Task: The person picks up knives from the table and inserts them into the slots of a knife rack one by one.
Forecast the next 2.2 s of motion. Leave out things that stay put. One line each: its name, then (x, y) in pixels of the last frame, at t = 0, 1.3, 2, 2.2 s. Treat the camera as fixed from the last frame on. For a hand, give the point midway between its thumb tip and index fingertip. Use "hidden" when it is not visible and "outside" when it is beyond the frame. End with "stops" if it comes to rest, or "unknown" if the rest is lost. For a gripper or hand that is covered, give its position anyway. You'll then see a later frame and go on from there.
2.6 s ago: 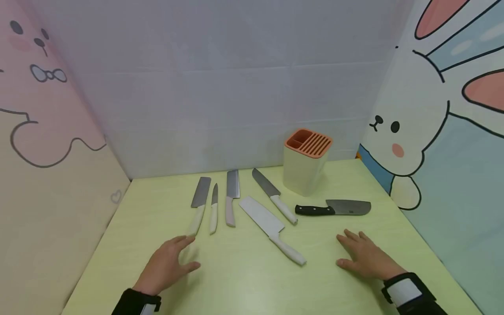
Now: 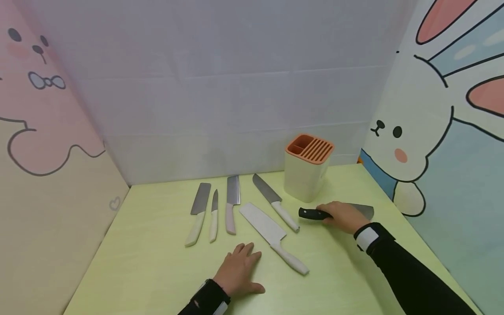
black-handled knife: (333, 213) (367, 173) (373, 130) (370, 119)
right hand: (320, 217) (363, 159) (384, 110) (384, 100)

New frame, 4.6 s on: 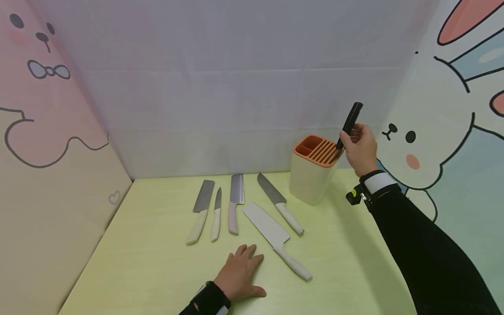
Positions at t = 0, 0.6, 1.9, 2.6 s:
black-handled knife: (340, 147) (337, 155) (347, 156) hidden
cream knife rack with orange top: (313, 170) (313, 170) (323, 178) (323, 178)
right hand: (346, 127) (343, 137) (348, 140) unknown

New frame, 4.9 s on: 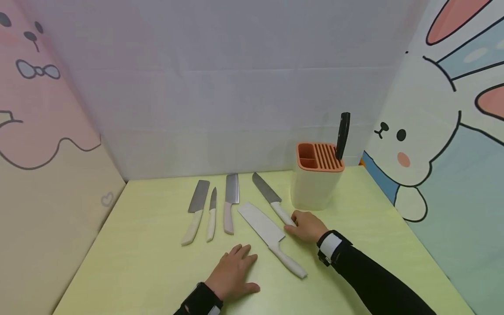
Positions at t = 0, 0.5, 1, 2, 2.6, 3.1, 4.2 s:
white-handled steel santoku knife: (274, 201) (275, 201) (276, 203) (268, 212) (271, 218) (280, 206) hidden
left hand: (257, 272) (256, 269) (249, 251) (245, 212) (243, 212) (254, 208) unknown
right hand: (288, 227) (288, 224) (288, 226) (295, 234) (304, 231) (292, 207) unknown

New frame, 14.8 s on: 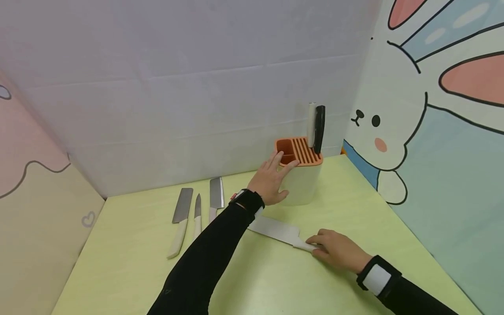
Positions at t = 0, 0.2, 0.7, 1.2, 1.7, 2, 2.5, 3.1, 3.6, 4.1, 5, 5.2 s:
all-white cleaver: (289, 235) (297, 233) (315, 228) (316, 227) (316, 230) (317, 229) (318, 222) (320, 221) (320, 222) (320, 222) (349, 207) (354, 200)
right hand: (308, 249) (319, 244) (342, 230) (345, 231) (347, 237) (349, 234) (348, 220) (343, 219) (344, 220) (345, 220) (375, 197) (381, 187)

